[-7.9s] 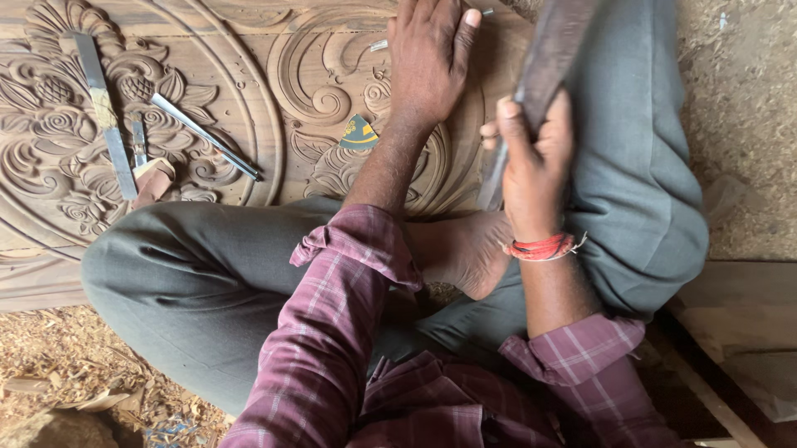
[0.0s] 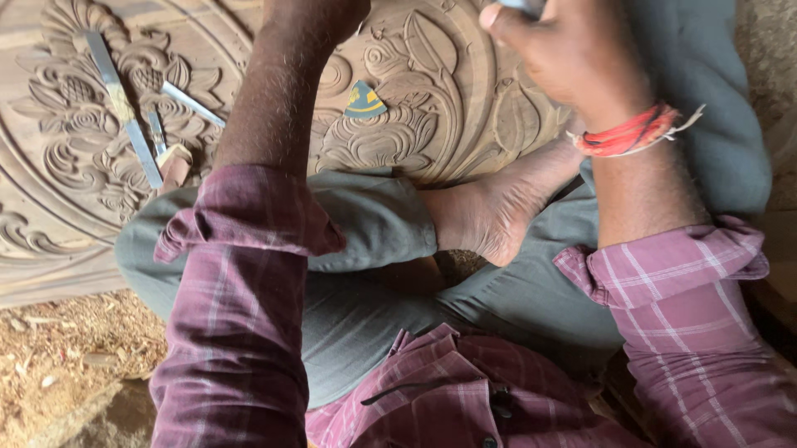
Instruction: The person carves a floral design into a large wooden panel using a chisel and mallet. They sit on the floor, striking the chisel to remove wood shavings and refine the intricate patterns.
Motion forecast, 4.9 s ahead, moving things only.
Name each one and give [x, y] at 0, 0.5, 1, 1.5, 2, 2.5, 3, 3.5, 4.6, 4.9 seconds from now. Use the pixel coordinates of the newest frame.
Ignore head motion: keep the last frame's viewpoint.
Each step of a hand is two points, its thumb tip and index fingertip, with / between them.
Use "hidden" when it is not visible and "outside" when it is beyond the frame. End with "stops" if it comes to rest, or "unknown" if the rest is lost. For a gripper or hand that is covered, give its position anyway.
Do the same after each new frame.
dark wooden mallet stick: [521, 7] [519, 15] [490, 10] outside outside outside outside [567, 25] [470, 75] [534, 72]
thin metal chisel: hidden hidden hidden [372, 19] outside outside outside [417, 4] [406, 24] [409, 26]
right hand: [496, 16]/[520, 15] [485, 27]/[504, 12] [471, 46]/outside [495, 22]/outside [480, 52]/outside [482, 45]/outside [484, 35]/outside [513, 86]/[554, 32] [455, 145]/[505, 82] [459, 144]/[523, 84]

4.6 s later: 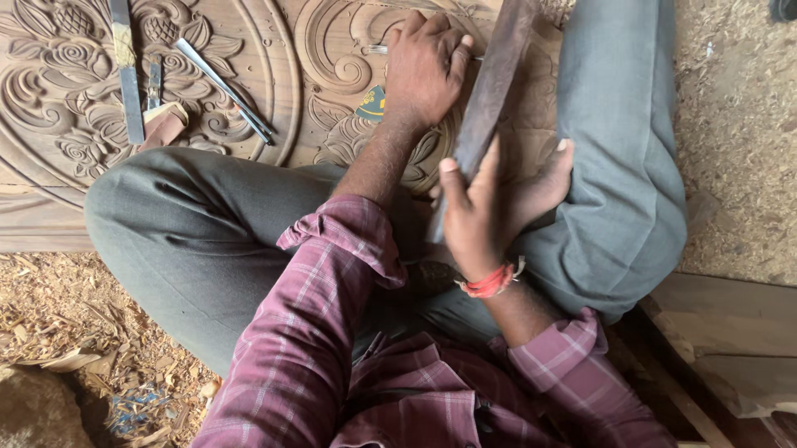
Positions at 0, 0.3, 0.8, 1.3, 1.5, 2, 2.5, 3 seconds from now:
dark wooden mallet stick: [484, 106] [538, 115] [481, 101] [478, 104] [530, 111] [477, 112] [514, 96] [511, 97]
thin metal chisel: [423, 53] [426, 56] [421, 57] [416, 59] [417, 62] [414, 58] outside [426, 96]
left hand: [468, 40]/[464, 41] [465, 46]/[461, 50] [460, 49]/[458, 58] [457, 56]/[454, 60] [453, 61]/[447, 66] [433, 51]/[429, 46] [297, 5]/outside [413, 124]/[421, 112]
right hand: [459, 163]/[514, 117] [462, 164]/[528, 122] [445, 165]/[493, 121] [443, 162]/[489, 125] [458, 171]/[505, 133] [449, 167]/[483, 131] [484, 133]/[505, 108] [472, 128]/[476, 125]

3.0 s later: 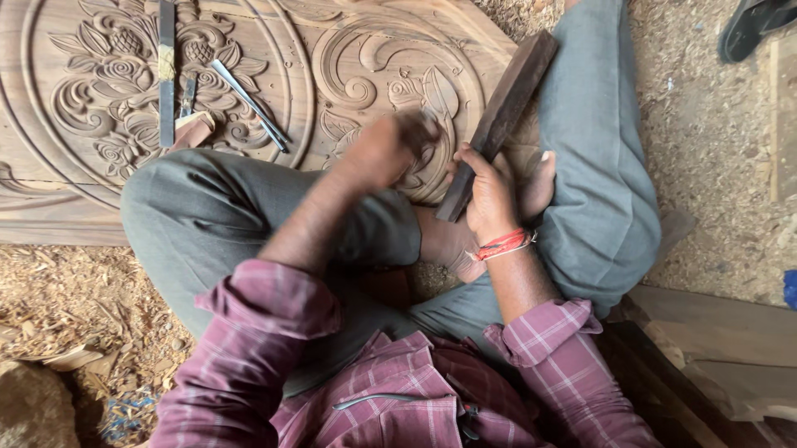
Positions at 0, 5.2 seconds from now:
thin metal chisel: [423, 118] [308, 75]
left hand: [412, 142]/[419, 133] [339, 58]/[330, 69]

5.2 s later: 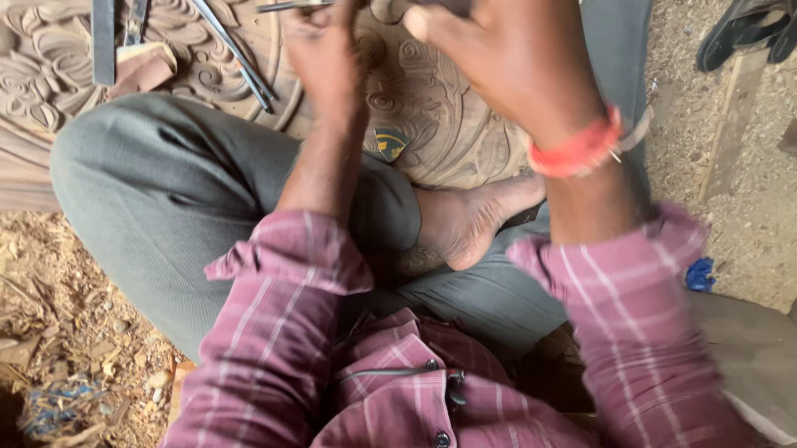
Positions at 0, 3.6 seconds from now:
left hand: outside/[326, 4] outside

